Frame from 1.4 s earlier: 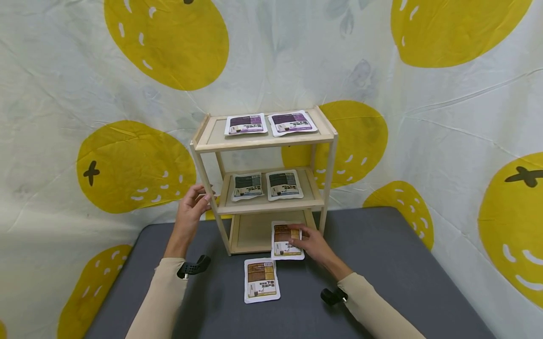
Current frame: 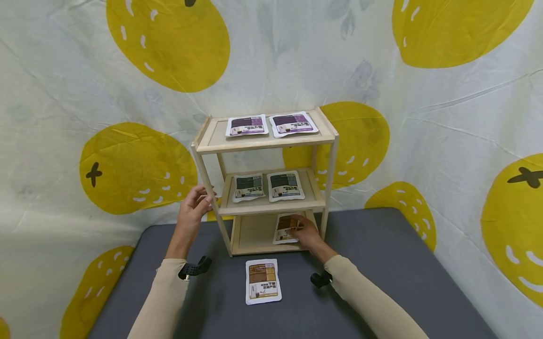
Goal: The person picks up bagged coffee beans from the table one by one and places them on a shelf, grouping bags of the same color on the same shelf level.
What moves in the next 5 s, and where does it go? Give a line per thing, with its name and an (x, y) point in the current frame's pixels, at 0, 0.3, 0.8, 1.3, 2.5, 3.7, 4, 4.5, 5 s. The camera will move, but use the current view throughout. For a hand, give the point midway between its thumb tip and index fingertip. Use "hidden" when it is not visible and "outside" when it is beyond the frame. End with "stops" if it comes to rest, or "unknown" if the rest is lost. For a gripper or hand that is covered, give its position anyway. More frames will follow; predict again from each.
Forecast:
brown and white coffee bag: (263, 281) (263, 281) (263, 281) (263, 281) (263, 280) (259, 251) (257, 242) (255, 234) (254, 231)
right hand: (295, 225) (297, 227) (293, 234) (281, 254) (269, 273) (268, 245) (267, 237) (264, 230) (265, 228)

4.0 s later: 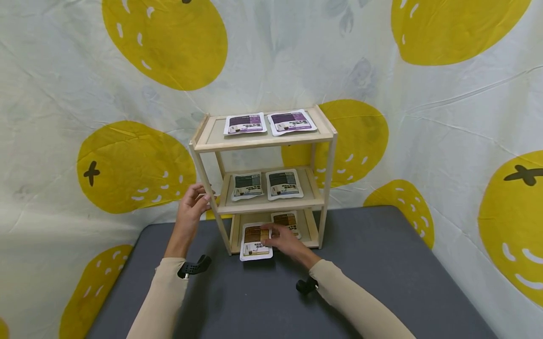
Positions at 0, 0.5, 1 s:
brown and white coffee bag: (256, 241) (254, 232) (253, 230)

